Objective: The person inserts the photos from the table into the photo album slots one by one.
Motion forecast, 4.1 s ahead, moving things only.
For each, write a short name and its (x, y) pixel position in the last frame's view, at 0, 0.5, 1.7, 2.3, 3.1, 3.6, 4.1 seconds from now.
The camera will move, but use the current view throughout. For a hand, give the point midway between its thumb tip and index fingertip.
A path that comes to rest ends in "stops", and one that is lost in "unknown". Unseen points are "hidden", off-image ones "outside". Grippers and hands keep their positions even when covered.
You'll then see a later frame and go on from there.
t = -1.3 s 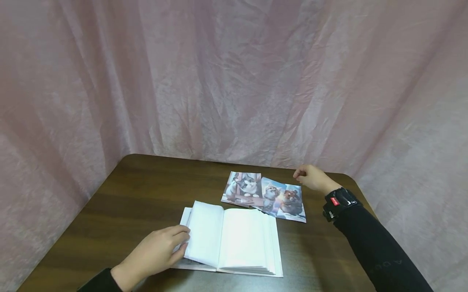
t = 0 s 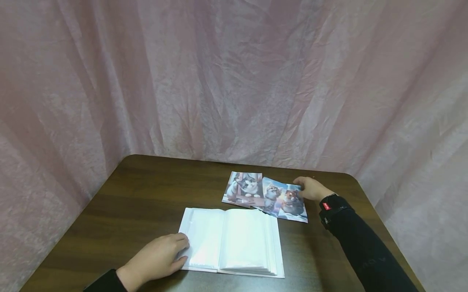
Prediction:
photo of a round brown animal: (291, 203) (291, 202) (292, 203) (293, 202) (304, 196) (305, 192) (300, 183)
left hand: (185, 253) (186, 254) (188, 255) (194, 256) stops
right hand: (293, 189) (289, 190) (288, 192) (295, 185) (308, 177) (309, 171) (304, 163)

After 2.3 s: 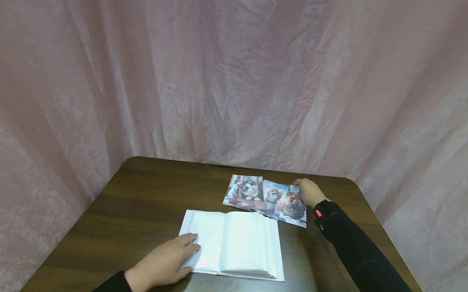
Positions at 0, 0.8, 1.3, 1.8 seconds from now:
photo of a round brown animal: (293, 205) (304, 199) (305, 196) (301, 187)
right hand: (295, 189) (309, 180) (309, 175) (304, 166)

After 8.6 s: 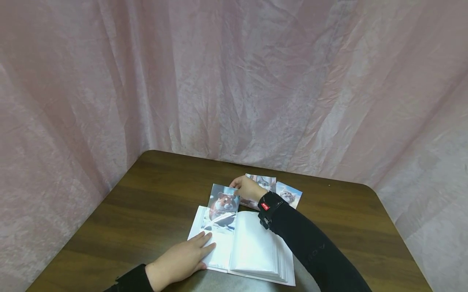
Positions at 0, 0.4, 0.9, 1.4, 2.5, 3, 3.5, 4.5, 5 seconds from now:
photo of a round brown animal: (222, 208) (220, 213) (219, 217) (219, 222) (219, 222) (218, 226) (216, 231) stops
right hand: (230, 192) (228, 197) (227, 202) (226, 205) (222, 201) (220, 204) (218, 207) (218, 212) (225, 204)

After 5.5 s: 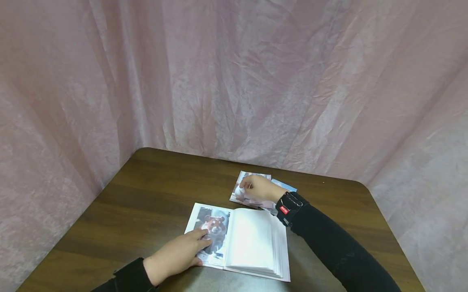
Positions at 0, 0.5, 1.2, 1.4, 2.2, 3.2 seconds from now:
pastel photo of a gray kitten: (284, 187) (284, 187) (280, 197) (280, 196) (285, 195) (298, 193)
left hand: (205, 251) (206, 251) (206, 251) (206, 251) (206, 251) (244, 251)
right hand: (241, 189) (270, 183) (280, 187) (281, 188) (287, 183) (300, 177)

